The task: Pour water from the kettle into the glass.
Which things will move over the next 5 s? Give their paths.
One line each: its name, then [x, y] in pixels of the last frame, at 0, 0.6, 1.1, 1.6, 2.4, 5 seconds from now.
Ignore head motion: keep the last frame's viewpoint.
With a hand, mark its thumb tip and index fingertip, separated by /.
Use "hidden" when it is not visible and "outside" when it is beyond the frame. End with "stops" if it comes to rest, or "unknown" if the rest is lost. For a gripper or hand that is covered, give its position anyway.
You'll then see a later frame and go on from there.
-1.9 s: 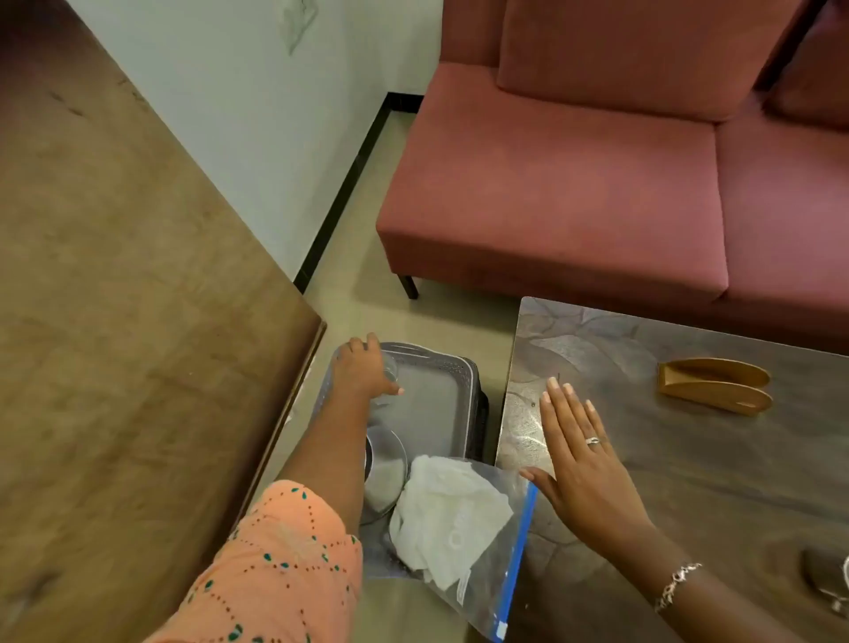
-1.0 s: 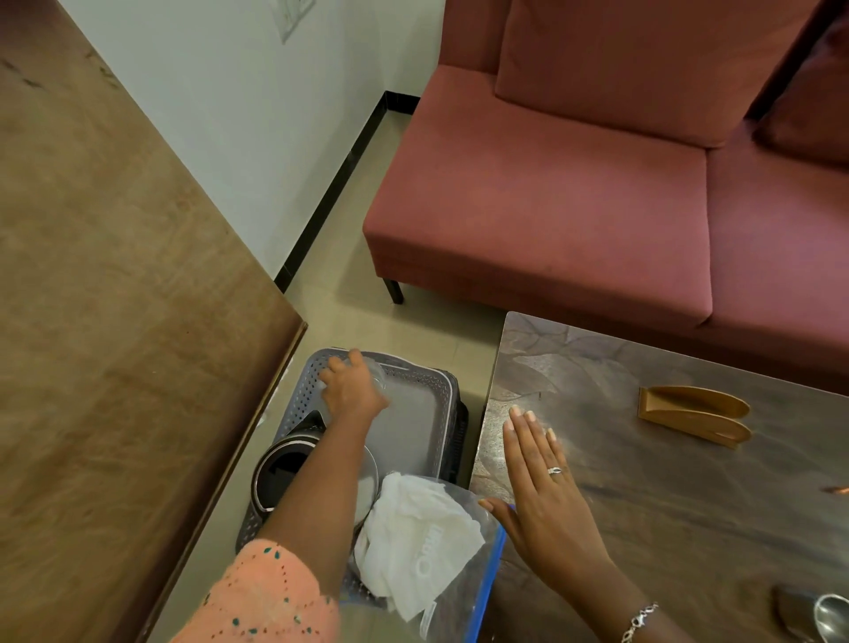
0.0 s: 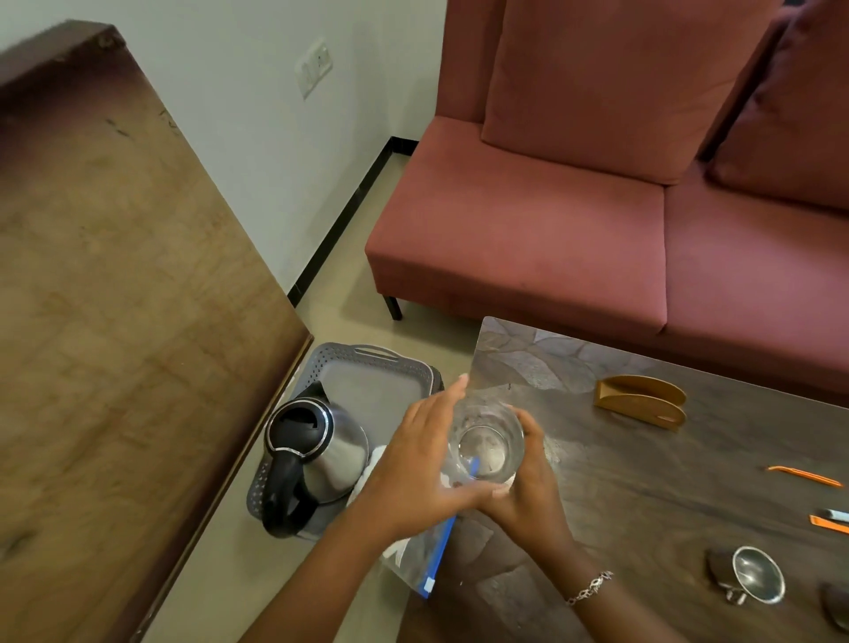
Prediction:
clear drinking glass: [486, 441] [493, 473] [526, 487] [628, 513] outside outside
steel electric kettle: [316, 451] [319, 445] [306, 419] [352, 403] [679, 474] hidden
left hand: [495, 480]/[455, 367] [309, 500]/[285, 488] [287, 467]/[268, 452] [285, 456]/[287, 438] outside unknown
right hand: [451, 482]/[498, 403] [465, 524]/[506, 430] [492, 540]/[540, 441] [589, 574]/[648, 459] outside outside

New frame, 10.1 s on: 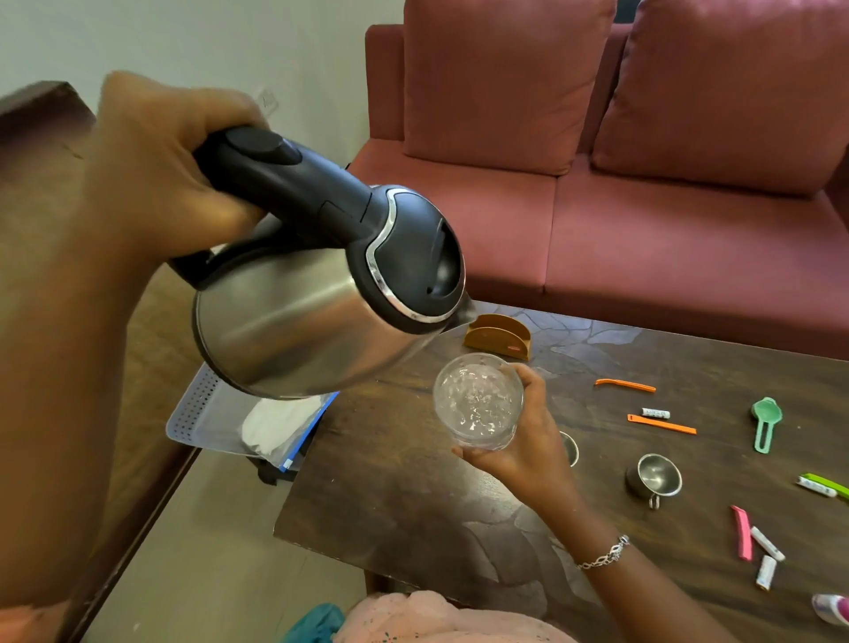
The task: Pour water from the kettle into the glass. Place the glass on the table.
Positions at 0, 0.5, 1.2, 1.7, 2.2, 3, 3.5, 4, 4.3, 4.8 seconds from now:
clear drinking glass: hidden [442, 388] [310, 356] [262, 354] [261, 344] [265, 344] [292, 350] [359, 359] [408, 372] [487, 373]
steel electric kettle: hidden [311, 314] [215, 350] [231, 370] [236, 381] [242, 394] [229, 396] stops

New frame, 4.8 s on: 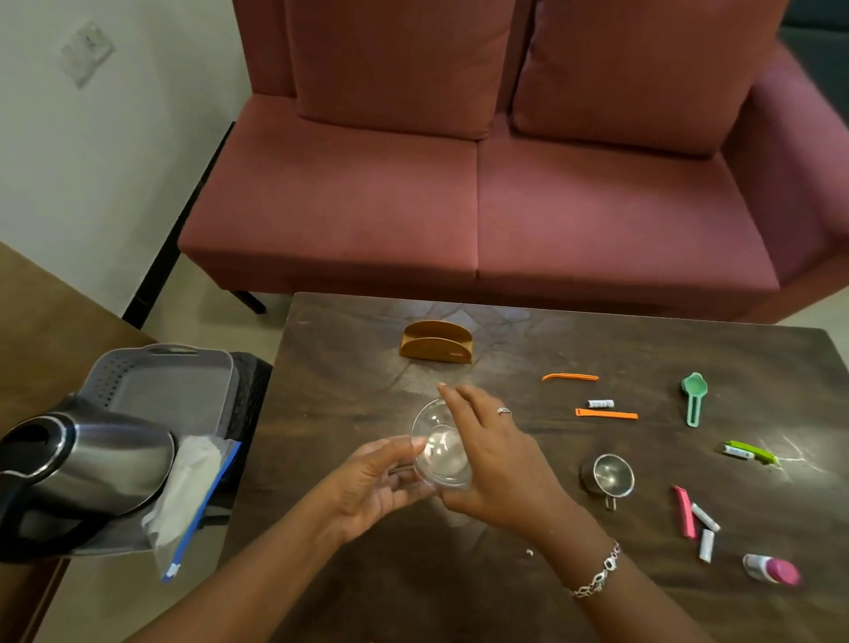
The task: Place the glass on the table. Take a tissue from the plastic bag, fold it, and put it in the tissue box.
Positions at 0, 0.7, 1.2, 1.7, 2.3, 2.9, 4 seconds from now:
clear drinking glass: [443, 444] [535, 355] [534, 345] [532, 345] [541, 345] stops
clear zip bag with blue seal: [190, 497] [190, 497] [190, 497] [190, 497] [190, 497] [187, 491] [226, 468]
left hand: [426, 448]/[435, 443] [501, 418]/[466, 361] [486, 417]/[461, 368] [475, 420]/[450, 373] [379, 443]/[350, 403] [244, 512]/[226, 474] [138, 432]/[169, 414]
right hand: [428, 479]/[436, 372] [531, 370]/[549, 321] [528, 358]/[547, 318] [522, 355]/[544, 315] [425, 408]/[441, 359] [273, 445]/[285, 387] [234, 384]/[214, 383]

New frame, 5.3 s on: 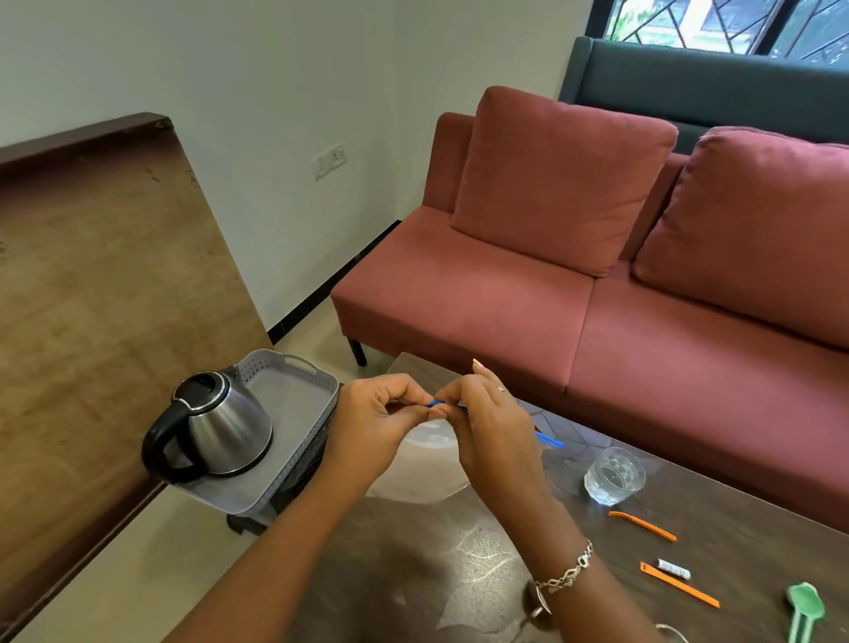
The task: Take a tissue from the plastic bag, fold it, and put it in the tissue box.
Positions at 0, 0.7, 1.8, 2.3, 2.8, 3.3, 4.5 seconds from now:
clear zip bag with blue seal: [427, 461] [436, 422] [461, 462] [455, 465] [452, 467] [453, 472] [466, 490]
left hand: [442, 409]/[445, 409] [405, 376]/[399, 370] [474, 412]/[479, 408] [476, 416]/[478, 403] [468, 412]/[473, 404] [462, 411]/[471, 406] [455, 440]/[442, 437]
right hand: [445, 394]/[447, 403] [533, 395]/[526, 393] [478, 412]/[466, 411] [482, 413]/[472, 412] [476, 416]/[468, 415] [472, 418]/[467, 415] [484, 433]/[464, 437]

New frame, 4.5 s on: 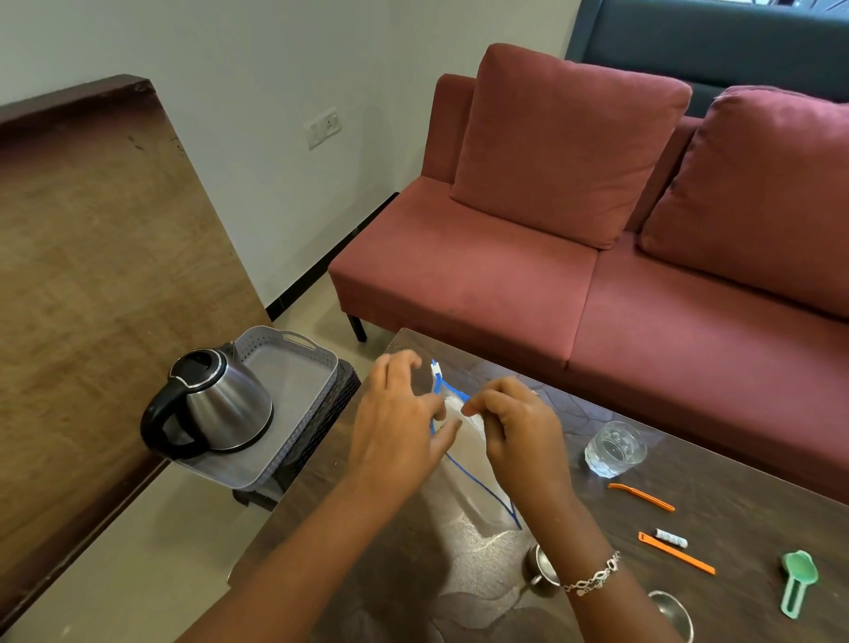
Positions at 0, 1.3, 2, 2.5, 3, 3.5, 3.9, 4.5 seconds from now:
clear zip bag with blue seal: [467, 467] [454, 426] [465, 443] [472, 458] [470, 458] [474, 456] [460, 466] [395, 533]
white tissue: hidden hidden [457, 404] [462, 409] [470, 402] [489, 375] [484, 367] [505, 390]
left hand: [456, 417]/[442, 414] [452, 412]/[462, 370] [446, 413]/[446, 373] [453, 411]/[439, 390] [447, 391]/[432, 395] [429, 407]/[422, 386] [399, 411]/[413, 402] [351, 504]/[374, 500]
right hand: [485, 410]/[465, 414] [458, 445]/[460, 426] [480, 396]/[476, 396] [485, 385]/[483, 384] [474, 411]/[472, 360] [528, 354]/[555, 326] [539, 330]/[558, 302] [545, 349]/[531, 315]

